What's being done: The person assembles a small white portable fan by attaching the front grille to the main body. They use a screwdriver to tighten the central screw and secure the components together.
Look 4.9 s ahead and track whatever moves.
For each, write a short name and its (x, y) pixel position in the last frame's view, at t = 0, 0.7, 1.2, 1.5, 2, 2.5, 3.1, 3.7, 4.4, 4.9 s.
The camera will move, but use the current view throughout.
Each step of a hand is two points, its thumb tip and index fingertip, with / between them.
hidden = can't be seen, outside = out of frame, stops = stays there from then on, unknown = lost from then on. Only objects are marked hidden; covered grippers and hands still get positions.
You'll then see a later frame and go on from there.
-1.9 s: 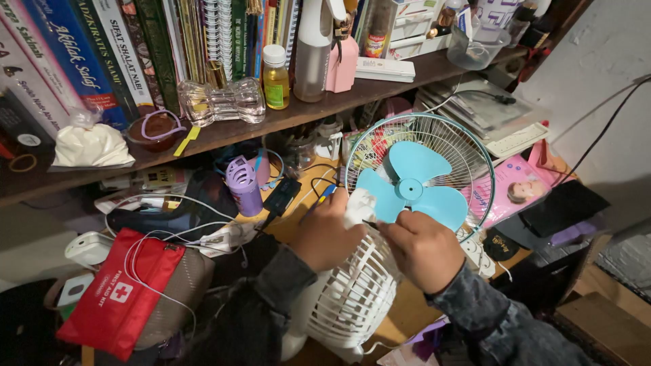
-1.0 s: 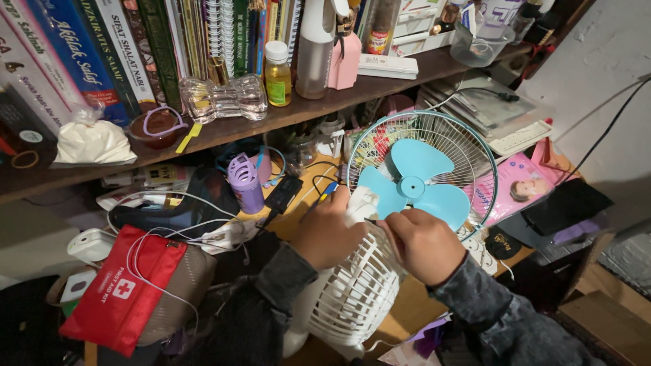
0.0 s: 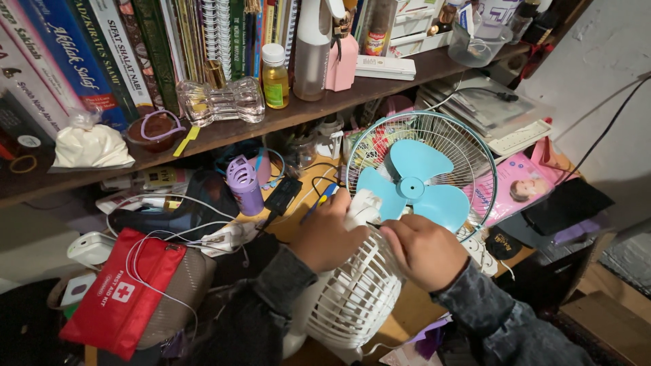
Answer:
small white portable fan: (347, 284) (349, 284) (348, 284) (349, 284) (348, 283) (348, 283) (353, 286) (394, 303) (406, 292) (413, 287)
black screwdriver with red end: (378, 227) (391, 233) (389, 231) (388, 231) (385, 229) (383, 225) (425, 227) (443, 246) (469, 256) (462, 246)
left hand: (365, 228)/(348, 211) (363, 227)/(349, 212) (364, 225)/(350, 210) (364, 226)/(350, 211) (363, 226)/(351, 209) (364, 225)/(349, 209) (372, 227)/(354, 208) (411, 248)/(396, 204) (451, 252)/(438, 208) (438, 240)/(426, 199)
right hand: (384, 234)/(386, 229) (389, 236)/(391, 227) (382, 235)/(391, 225) (384, 235)/(390, 228) (383, 233)/(382, 223) (392, 233)/(382, 221) (396, 230)/(384, 228) (407, 245)/(404, 233) (441, 252)/(430, 246) (438, 242)/(430, 236)

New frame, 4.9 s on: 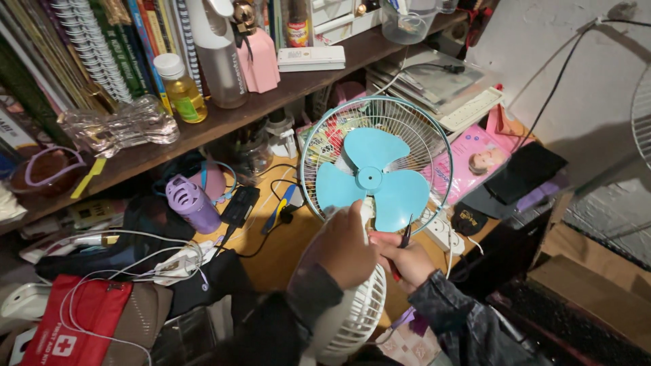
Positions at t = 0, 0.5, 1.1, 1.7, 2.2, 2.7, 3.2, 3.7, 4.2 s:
small white portable fan: (351, 300) (274, 282) (241, 265) (249, 309) (268, 326) (264, 328) (278, 345) (281, 331) (269, 340)
black screwdriver with red end: (404, 242) (336, 165) (238, 92) (262, 234) (307, 252) (314, 267) (302, 289) (299, 286) (292, 270)
left hand: (371, 244)/(355, 202) (272, 230)/(257, 187) (229, 230)/(207, 187) (248, 268)/(233, 208) (270, 298)/(254, 257) (264, 289)/(245, 264) (272, 289)/(271, 261) (268, 272)/(267, 249) (265, 279)/(258, 253)
right hand: (380, 242)/(373, 237) (310, 177)/(311, 172) (222, 99)/(225, 89) (252, 261)/(225, 233) (293, 268)/(289, 246) (310, 276)/(302, 262) (291, 291)/(297, 277) (289, 291)/(295, 278) (295, 273)/(304, 279)

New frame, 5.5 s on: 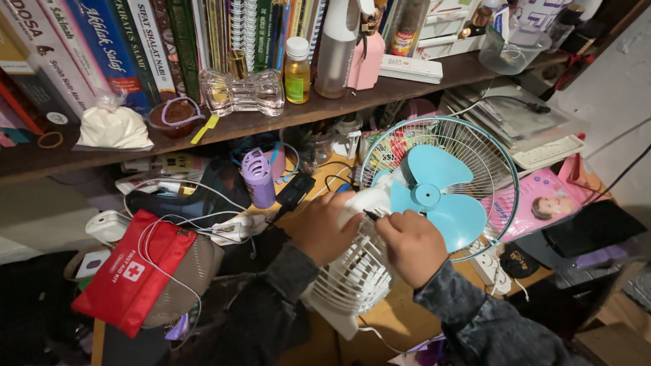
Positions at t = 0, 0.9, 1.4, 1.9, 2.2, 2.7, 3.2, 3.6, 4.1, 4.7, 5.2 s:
small white portable fan: (351, 268) (354, 268) (356, 270) (356, 272) (355, 272) (353, 274) (357, 279) (362, 281) (361, 284) (362, 282) (358, 277)
black screwdriver with red end: (373, 217) (386, 219) (383, 218) (389, 230) (382, 222) (384, 225) (385, 233) (392, 242) (394, 245) (387, 238) (381, 230)
left hand: (360, 215)/(352, 194) (363, 219)/(354, 196) (363, 222)/(354, 199) (367, 224)/(357, 201) (366, 224)/(357, 200) (368, 227)/(361, 202) (373, 237)/(364, 210) (375, 243)/(365, 216) (374, 244)/(365, 217) (376, 244)/(366, 217) (368, 233)/(359, 208)
right hand: (390, 236)/(383, 227) (377, 221)/(380, 211) (378, 223)/(394, 224) (380, 233)/(389, 225) (385, 233)/(386, 227) (387, 232)/(389, 230) (394, 243)/(384, 225) (391, 247)/(387, 234) (391, 249)/(391, 238) (395, 249)/(388, 235) (390, 239)/(382, 225)

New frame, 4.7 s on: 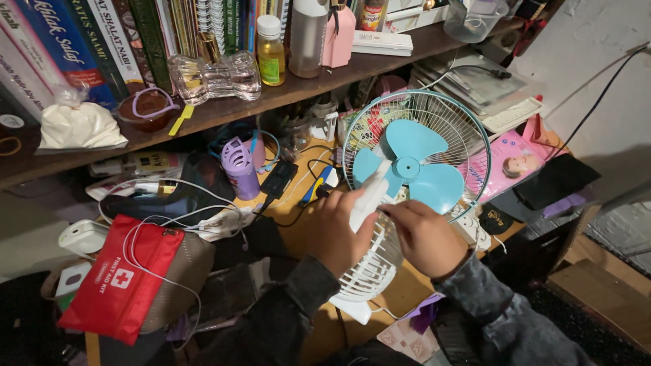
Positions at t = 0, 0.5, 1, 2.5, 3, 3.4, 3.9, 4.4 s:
small white portable fan: (364, 256) (360, 252) (349, 249) (362, 226) (371, 224) (372, 222) (327, 199) (319, 195)
black screwdriver with red end: (384, 210) (378, 203) (365, 196) (439, 267) (437, 258) (420, 200) (364, 60) (358, 51)
left hand: (375, 217)/(361, 192) (365, 208)/(353, 185) (351, 200)/(338, 180) (408, 246)/(414, 218) (417, 239)/(416, 210) (379, 217)/(375, 189) (327, 167)/(317, 143) (317, 169)/(306, 140)
right hand: (393, 220)/(385, 207) (387, 211)/(378, 198) (366, 205)/(363, 189) (423, 240)/(406, 245) (418, 238)/(409, 243) (401, 203)/(397, 208) (345, 62)/(351, 57) (341, 51)/(345, 47)

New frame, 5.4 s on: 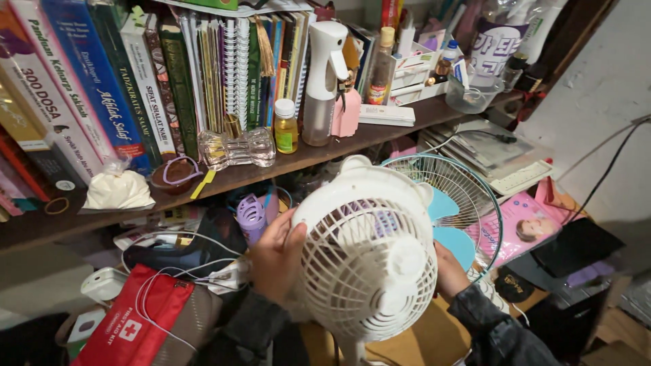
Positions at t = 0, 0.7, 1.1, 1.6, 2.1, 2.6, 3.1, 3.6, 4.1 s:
small white portable fan: (364, 254) (369, 299) (350, 314) (332, 319) (335, 327) (342, 328) (346, 331) (350, 336) (355, 337)
black screwdriver with red end: hidden (431, 264) (404, 263) (397, 278) (394, 266) (394, 277) (389, 271) (378, 269) (376, 268)
left hand: (301, 227)/(298, 209) (304, 259)/(293, 247) (357, 261)/(342, 220) (323, 266)/(311, 246) (352, 268)/(342, 248) (358, 267)/(334, 256) (368, 266)/(344, 255) (356, 276)/(341, 267) (363, 280)/(349, 276)
right hand: (426, 245)/(411, 238) (410, 262)/(409, 260) (380, 270)/(383, 257) (383, 282)/(377, 271) (395, 272)/(384, 262) (387, 281)/(385, 274) (381, 272)/(381, 265) (387, 270)/(396, 288) (379, 267)/(384, 269)

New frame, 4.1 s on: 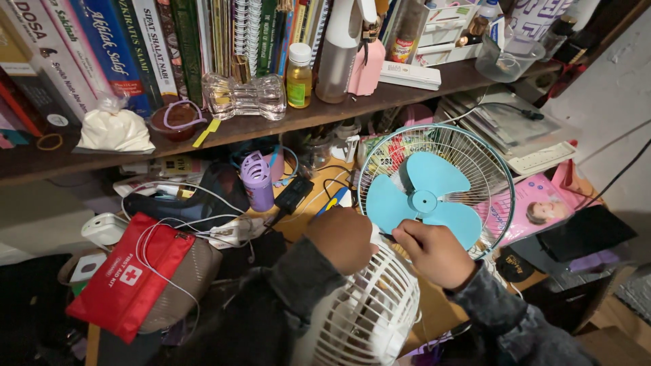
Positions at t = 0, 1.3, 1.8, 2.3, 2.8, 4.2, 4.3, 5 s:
small white portable fan: (361, 305) (368, 318) (371, 318) (370, 320) (370, 319) (366, 310) stops
black screwdriver with red end: (389, 238) (395, 249) (405, 248) (400, 252) (400, 249) (394, 239) stops
left hand: (374, 249)/(359, 243) (378, 264)/(371, 248) (381, 257)/(369, 249) (379, 258)/(371, 249) (381, 257)/(376, 246) (376, 249)/(374, 237) (373, 248)/(370, 237) (373, 248)/(376, 234)
right hand: (393, 237)/(397, 239) (396, 258)/(406, 258) (395, 251)/(407, 244) (400, 258)/(407, 252) (399, 251)/(408, 254) (396, 242)/(404, 240) (400, 250)/(401, 241) (401, 257)/(410, 250)

